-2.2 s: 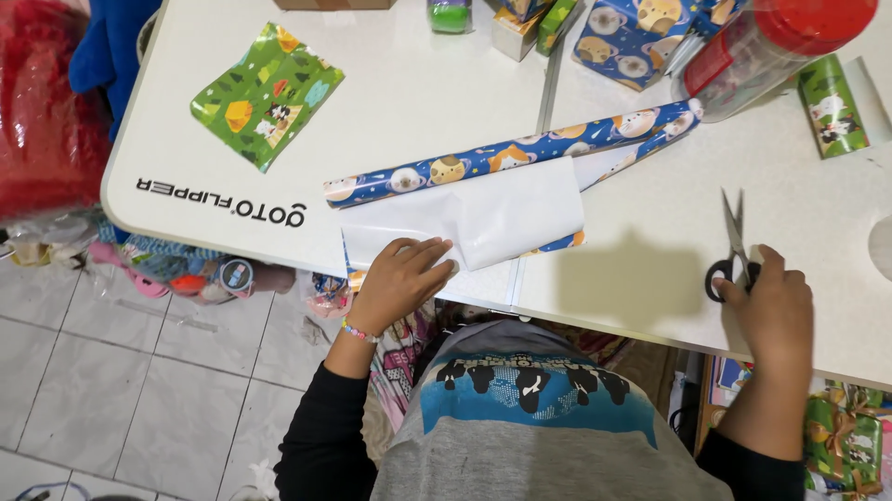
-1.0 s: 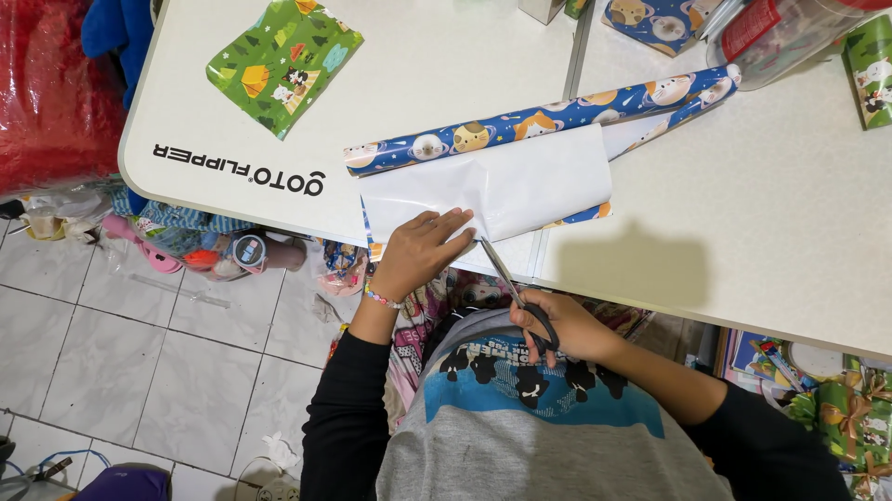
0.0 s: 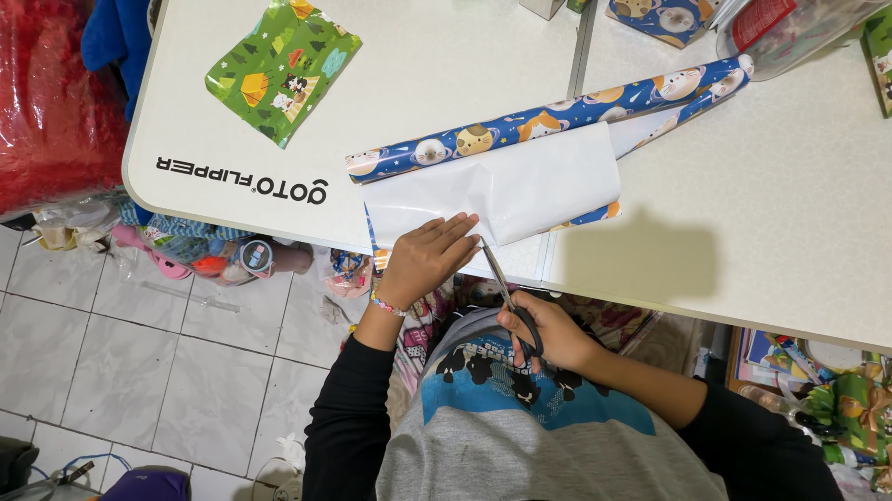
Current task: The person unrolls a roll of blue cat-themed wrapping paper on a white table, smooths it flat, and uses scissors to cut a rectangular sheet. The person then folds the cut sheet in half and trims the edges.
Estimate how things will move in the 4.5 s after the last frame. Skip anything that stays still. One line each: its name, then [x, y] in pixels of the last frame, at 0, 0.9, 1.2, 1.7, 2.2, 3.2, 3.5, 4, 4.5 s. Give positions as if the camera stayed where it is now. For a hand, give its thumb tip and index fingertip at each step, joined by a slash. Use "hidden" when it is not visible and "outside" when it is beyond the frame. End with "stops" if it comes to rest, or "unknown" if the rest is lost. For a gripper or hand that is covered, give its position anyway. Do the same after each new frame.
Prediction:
black-handled scissors: [509, 301] [502, 301] [512, 296] [754, 222] [761, 209] [761, 209] [761, 209] [766, 215] [775, 241]
blue cat-themed wrapping paper roll: [527, 138] [529, 139] [527, 139] [528, 140] [541, 132] [541, 129] [541, 135] [553, 137] [548, 129]
tan wallet: hidden hidden hidden hidden [540, 182] [788, 156] [802, 165] [829, 173] [829, 173]
left hand: [475, 245]/[470, 239] [475, 246]/[471, 238] [476, 248]/[472, 238] [470, 226]/[469, 216] [435, 98]/[426, 93] [422, 106]/[429, 94] [421, 111]/[426, 92] [424, 143]/[414, 89] [447, 159]/[405, 116]
right hand: [499, 311]/[502, 323] [487, 315]/[499, 329] [502, 322]/[508, 326] [757, 258]/[774, 231] [654, 237]/[661, 202] [756, 206]/[805, 143] [762, 202]/[817, 157] [771, 253]/[794, 224] [794, 282]/[795, 249]

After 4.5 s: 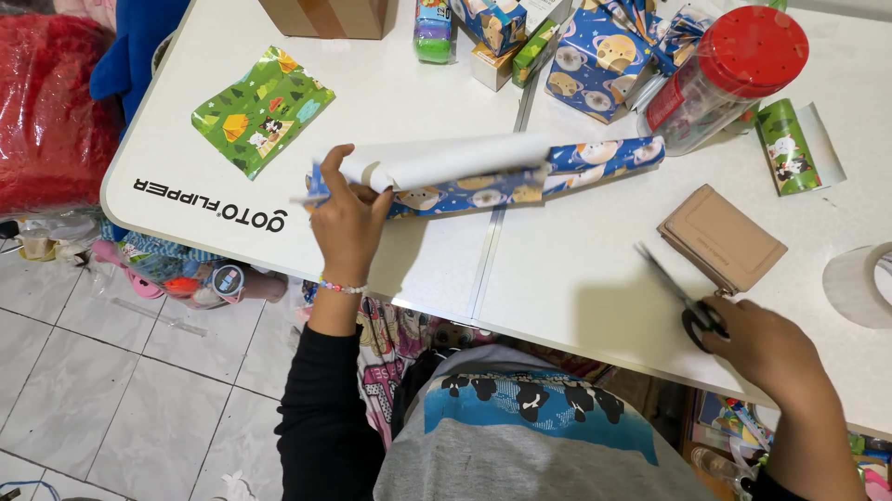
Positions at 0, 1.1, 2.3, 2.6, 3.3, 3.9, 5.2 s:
black-handled scissors: [684, 296] [658, 239] [736, 263] [728, 258] [699, 244] [720, 233] [732, 224]
blue cat-themed wrapping paper roll: [477, 174] [484, 170] [563, 213] [554, 210] [555, 207] [565, 175] [583, 188]
left hand: [388, 191]/[346, 148] [500, 157]/[495, 117] [602, 214]/[602, 209] [591, 205]/[590, 201] [585, 208]/[582, 203] [606, 188]/[603, 180] [609, 199]/[607, 190]
right hand: [705, 338]/[709, 308] [680, 267]/[655, 251] [738, 302]/[710, 276] [732, 290]/[709, 275] [711, 271]/[685, 259] [730, 244]/[705, 252] [750, 246]/[710, 247]

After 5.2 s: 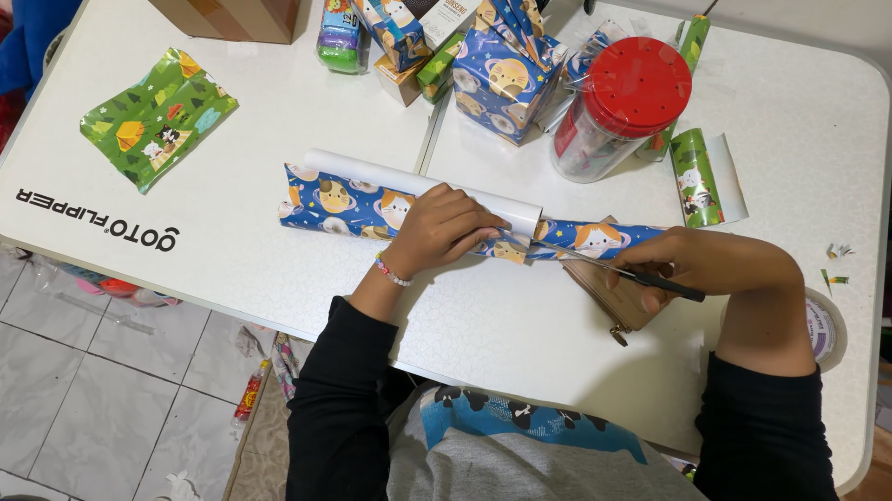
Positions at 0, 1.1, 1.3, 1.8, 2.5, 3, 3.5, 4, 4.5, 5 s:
black-handled scissors: [613, 269] [573, 268] [567, 268] stops
blue cat-themed wrapping paper roll: [474, 221] [475, 231] [476, 232] [475, 236] [473, 236] [472, 237] [472, 238] [473, 239] [477, 238] [480, 241]
left hand: [500, 234]/[498, 224] [512, 256]/[510, 224] [503, 256]/[504, 220] [499, 250]/[487, 242] [500, 253]/[490, 240] [499, 252]/[488, 240] [501, 254]/[488, 242] [502, 256]/[490, 244] [478, 237]/[471, 228] [480, 237]/[473, 231]
right hand: [640, 287]/[605, 284] [598, 286]/[572, 291] [592, 277]/[563, 282] [600, 287]/[560, 284] [589, 280]/[567, 287] [589, 278]/[570, 286] [594, 284]/[569, 286] [595, 283]/[570, 285] [597, 278]/[568, 282] [595, 285]/[562, 280]

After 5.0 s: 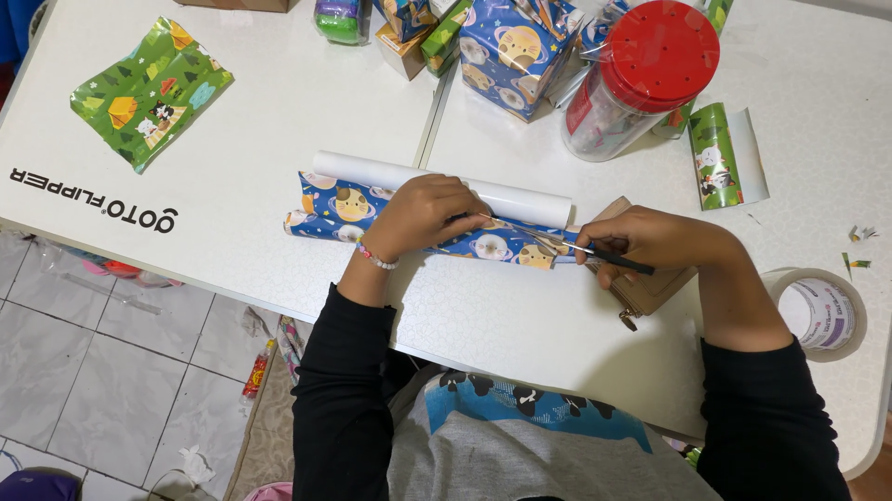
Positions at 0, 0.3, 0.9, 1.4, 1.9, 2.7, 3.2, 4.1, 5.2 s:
left hand: [488, 222]/[480, 215] [493, 225]/[487, 217] [492, 227]/[486, 218] [494, 232]/[487, 222] [481, 229]/[477, 216] [487, 230]/[480, 221] [488, 208]/[481, 197] [499, 221]/[488, 204] [500, 225]/[490, 206]
right hand: [608, 271]/[573, 266] [606, 268]/[568, 267] [596, 261]/[568, 267] [597, 262]/[572, 268] [611, 267]/[586, 271] [604, 269]/[572, 266] [619, 266]/[547, 218] [599, 261]/[574, 265] [596, 265]/[581, 267]

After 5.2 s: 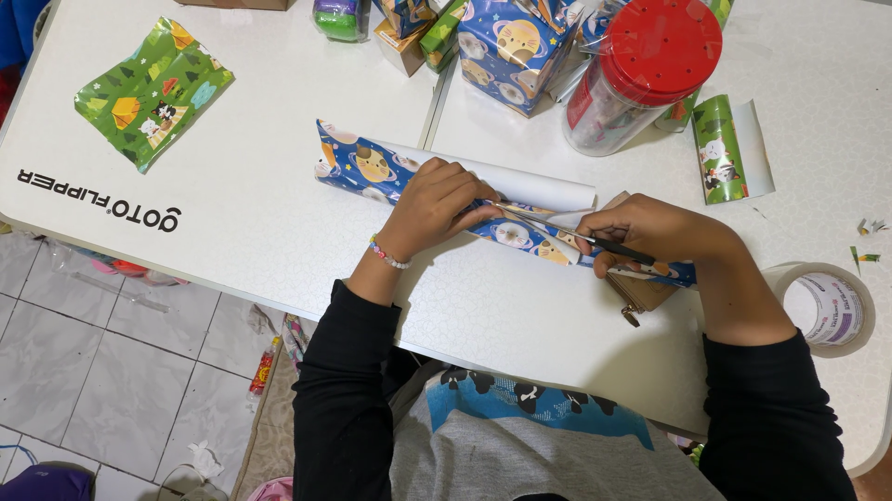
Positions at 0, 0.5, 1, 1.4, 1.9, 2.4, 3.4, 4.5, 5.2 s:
blue cat-themed wrapping paper roll: [505, 214] [509, 216] [508, 214] [508, 212] [513, 214] [529, 227] [532, 228] [535, 218] [534, 211]
left hand: [503, 218]/[493, 199] [486, 201]/[473, 185] [492, 207]/[472, 193] [496, 202]/[473, 191] [498, 213]/[477, 197] [511, 224]/[490, 204] [510, 224]/[497, 192] [483, 200]/[462, 187] [481, 201]/[463, 190]
right hand: [602, 258]/[586, 260] [604, 256]/[589, 253] [594, 262]/[572, 242] [597, 269]/[577, 248] [602, 268]/[575, 256] [589, 257]/[571, 266] [574, 285]/[568, 259] [589, 259]/[575, 255] [582, 271]/[579, 259]

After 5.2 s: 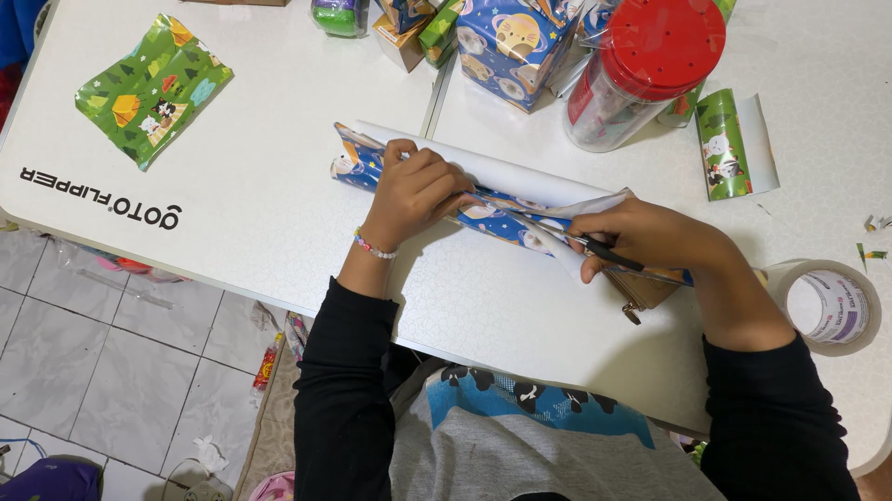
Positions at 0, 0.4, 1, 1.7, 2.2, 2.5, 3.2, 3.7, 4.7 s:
black-handled scissors: [571, 237] [565, 250] [561, 243] [556, 242] [557, 241] [557, 241] [508, 300] [509, 325] [509, 325]
blue cat-themed wrapping paper roll: [534, 210] [524, 199] [531, 201] [540, 207] [540, 208] [540, 208] [531, 204] [553, 267] [517, 240]
left hand: [481, 201]/[463, 189] [465, 200]/[462, 197] [470, 201]/[472, 197] [477, 205]/[478, 200] [478, 204]/[480, 200] [479, 203]/[480, 201] [467, 207]/[453, 215] [462, 300]/[475, 291] [450, 291]/[448, 277]
right hand: [582, 271]/[580, 259] [599, 272]/[577, 254] [588, 263]/[576, 249] [588, 270]/[563, 245] [590, 264]/[556, 242] [587, 264]/[567, 246] [541, 316]/[520, 282] [552, 298]/[530, 269] [522, 216]/[491, 197]

